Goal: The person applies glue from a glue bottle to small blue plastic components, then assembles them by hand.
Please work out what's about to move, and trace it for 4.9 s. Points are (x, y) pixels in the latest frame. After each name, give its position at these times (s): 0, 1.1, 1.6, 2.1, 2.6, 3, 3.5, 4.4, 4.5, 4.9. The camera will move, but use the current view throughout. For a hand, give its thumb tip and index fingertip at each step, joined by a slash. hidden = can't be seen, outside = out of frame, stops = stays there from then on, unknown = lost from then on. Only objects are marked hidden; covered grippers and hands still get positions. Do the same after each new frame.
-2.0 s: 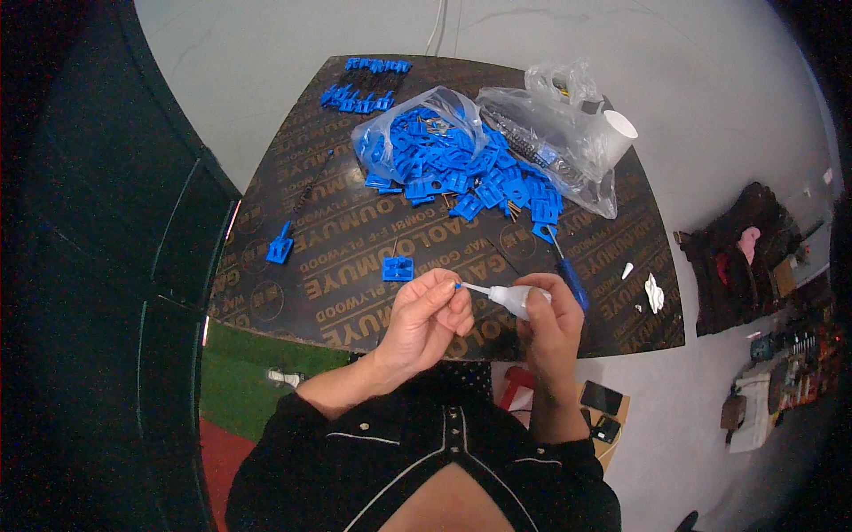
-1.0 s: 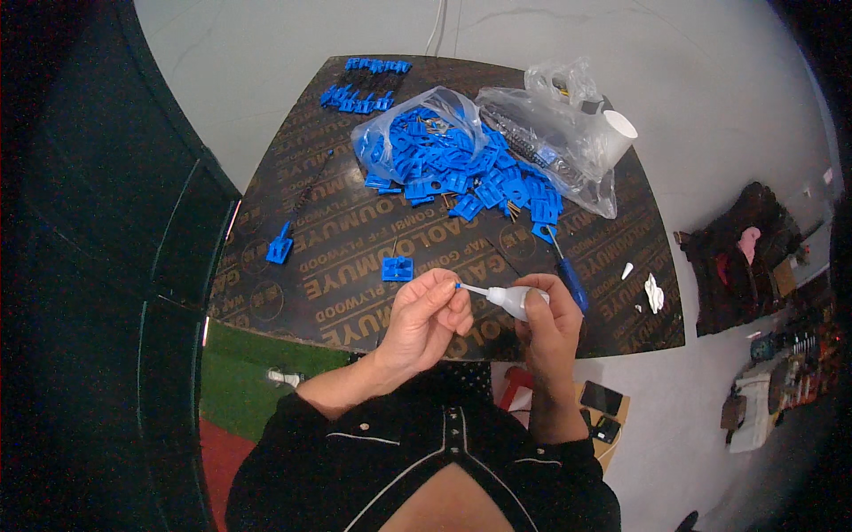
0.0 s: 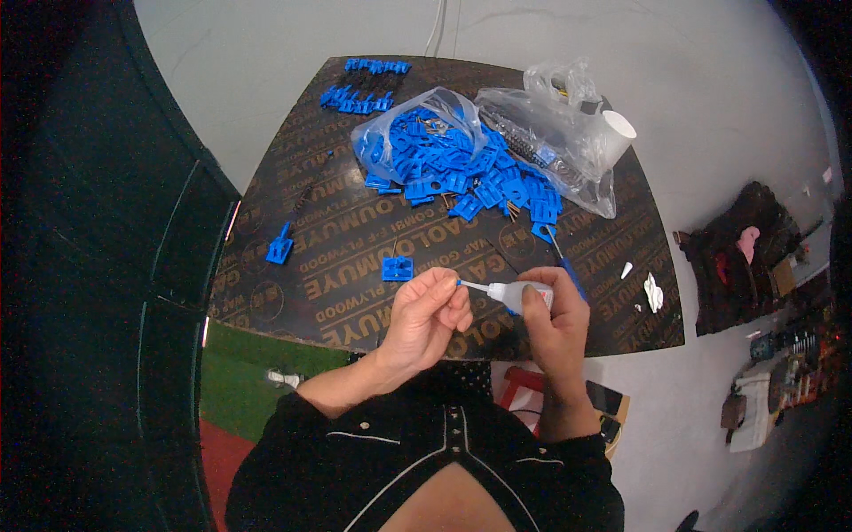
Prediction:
white glue bottle: (515, 295) (514, 294) (517, 295) (518, 302) (514, 308) (508, 307) stops
right hand: (526, 289)/(525, 278) (521, 290)/(527, 274) (531, 289)/(524, 281) (540, 290)/(518, 285) (538, 301)/(517, 289) stops

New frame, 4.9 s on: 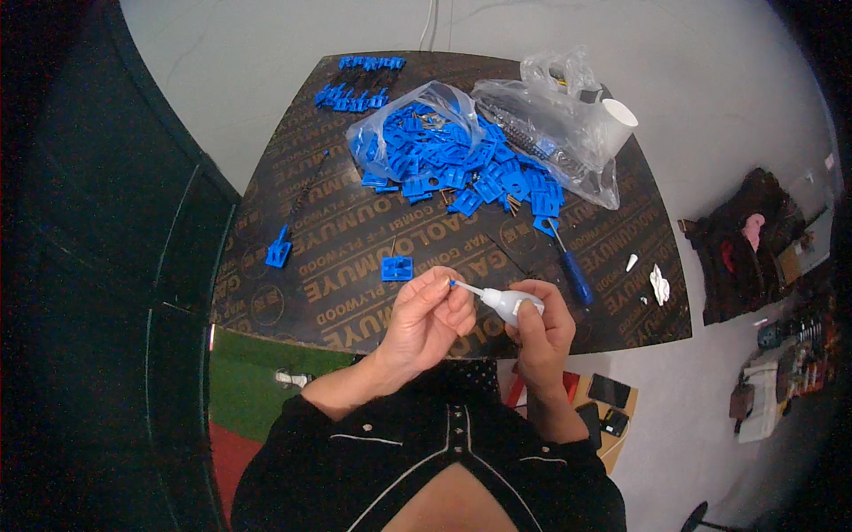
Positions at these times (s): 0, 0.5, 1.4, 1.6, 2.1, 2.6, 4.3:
right hand: (524, 302)/(515, 288) (524, 301)/(515, 289) (523, 300)/(518, 287) (521, 300)/(520, 284) (522, 296)/(522, 282) (520, 293)/(524, 278) (516, 292)/(525, 273)

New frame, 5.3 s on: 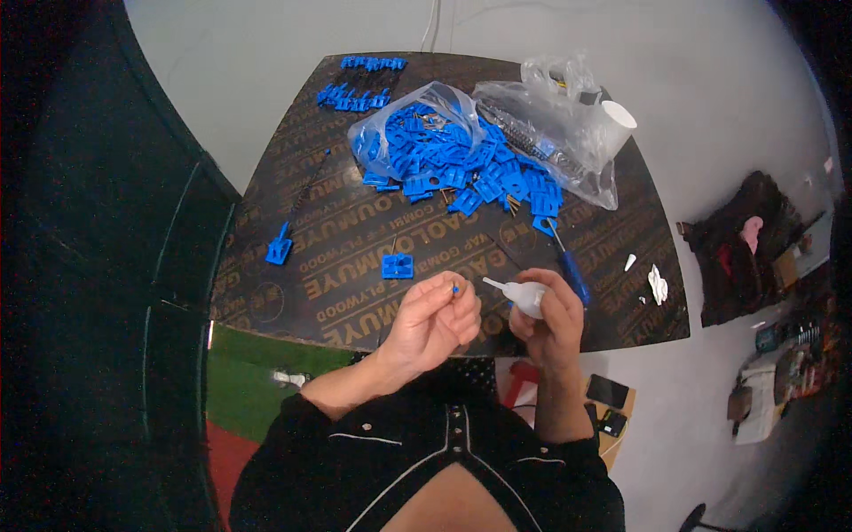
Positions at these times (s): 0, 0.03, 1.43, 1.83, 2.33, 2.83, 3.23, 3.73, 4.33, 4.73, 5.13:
white glue bottle: (523, 295) (523, 296) (538, 308) (515, 292) (517, 289) (498, 291) stops
small blue plastic cap: (455, 290) (454, 290) (441, 298) (432, 301) (431, 306) (434, 309) (443, 317) (441, 319) (439, 322) (438, 324) (426, 314)
left hand: (447, 282)/(458, 294) (447, 283)/(458, 295) (431, 295)/(440, 302) (423, 297)/(431, 304) (422, 302)/(430, 310) (425, 305)/(434, 315) (429, 313)/(444, 319) (438, 331)/(446, 342) (441, 340)/(449, 345) (428, 324)/(437, 325) (418, 313)/(426, 314)
right hand: (543, 288)/(522, 277) (544, 290)/(522, 279) (522, 316)/(519, 297) (506, 302)/(517, 288) (503, 299)/(519, 287) (493, 307)/(513, 287) (464, 337)/(467, 323) (460, 339)/(463, 335) (458, 344)/(462, 339) (522, 325)/(529, 312) (519, 333)/(531, 320)

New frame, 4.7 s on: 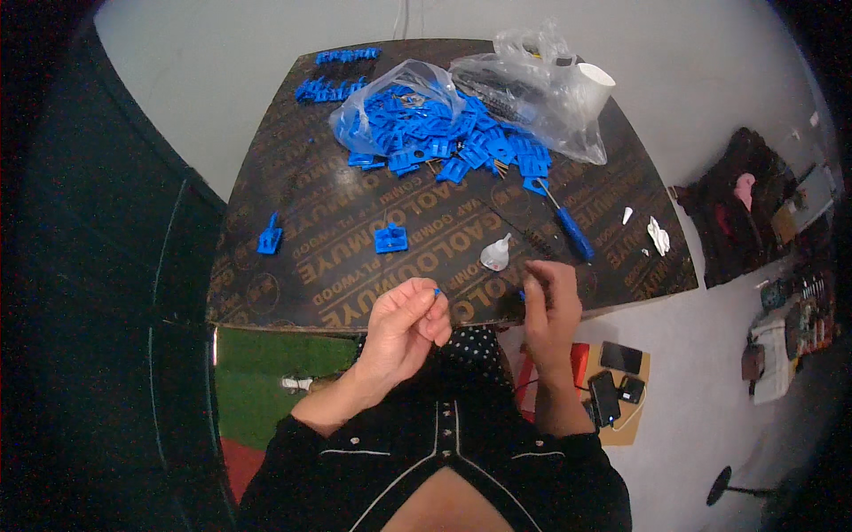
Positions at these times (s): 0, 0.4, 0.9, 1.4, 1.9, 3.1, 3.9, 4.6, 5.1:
white glue bottle: (495, 254) (495, 254) (495, 254) (495, 254) (500, 253) (477, 307) stops
small blue plastic cap: (437, 291) (423, 281) (428, 278) (421, 274) (431, 272) (422, 284) (420, 282) (418, 289) (419, 289)
small blue plastic cap: (522, 295) (521, 294) (526, 259) (529, 226) stops
left hand: (426, 291)/(436, 293) (414, 281)/(423, 282) (417, 275)/(425, 282) (412, 272)/(420, 274) (416, 270)/(427, 270) (408, 285)/(420, 279) (407, 283)/(421, 277) (403, 290)/(418, 286) unknown
right hand: (525, 285)/(530, 270) (523, 296)/(534, 281) (536, 246)/(542, 239) (536, 245)/(537, 231) (492, 267)/(503, 244) (489, 308)/(480, 300) stops

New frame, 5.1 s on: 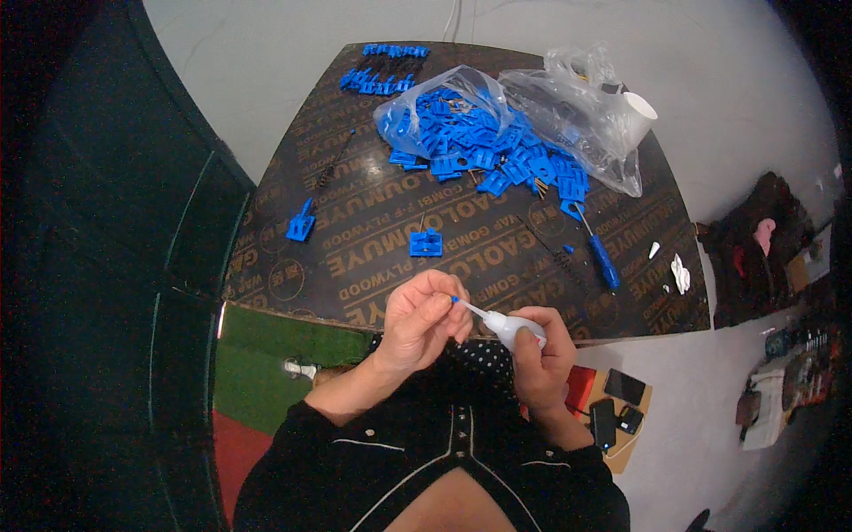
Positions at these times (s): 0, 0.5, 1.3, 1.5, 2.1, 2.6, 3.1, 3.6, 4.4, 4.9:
white glue bottle: (510, 329) (511, 329) (510, 328) (510, 328) (511, 327) (512, 322) (514, 317) (517, 311) (524, 308) (528, 307)
small blue plastic cap: (454, 299) (455, 298) (456, 297) (456, 297) (458, 297) (457, 292) (459, 289) (462, 288) (466, 287) (469, 289)
right hand: (519, 331)/(514, 316) (521, 331)/(515, 316) (520, 330)/(515, 316) (520, 330)/(514, 316) (519, 325)/(517, 313) (518, 323)/(518, 309) (516, 318)/(522, 302) (520, 313)/(524, 298) (526, 313)/(530, 295) (530, 310)/(535, 294)

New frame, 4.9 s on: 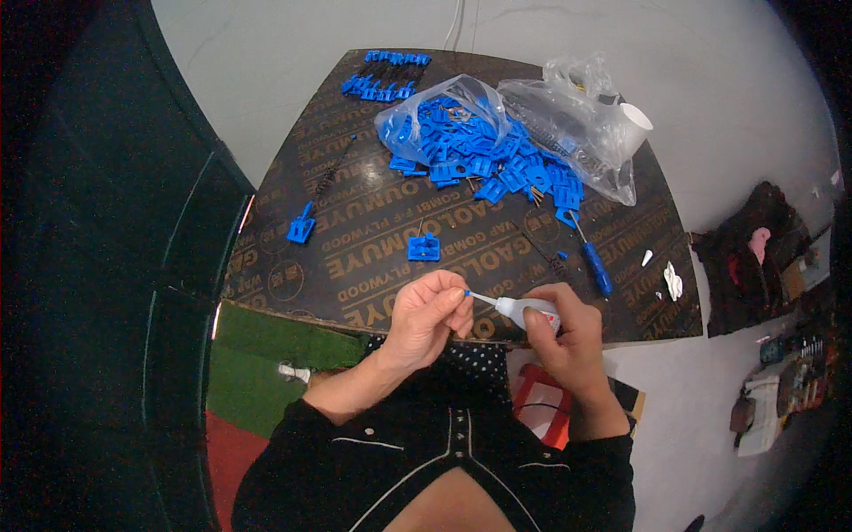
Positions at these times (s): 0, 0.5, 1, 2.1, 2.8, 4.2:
left hand: (455, 291)/(464, 289) (461, 292)/(470, 292) (458, 283)/(465, 286) (459, 278)/(466, 289) (474, 294)/(479, 305) (451, 288)/(462, 286)
right hand: (527, 314)/(531, 299) (530, 314)/(538, 298) (534, 308)/(539, 292) (490, 305)/(499, 291) (492, 301)/(496, 293) (523, 316)/(519, 300)

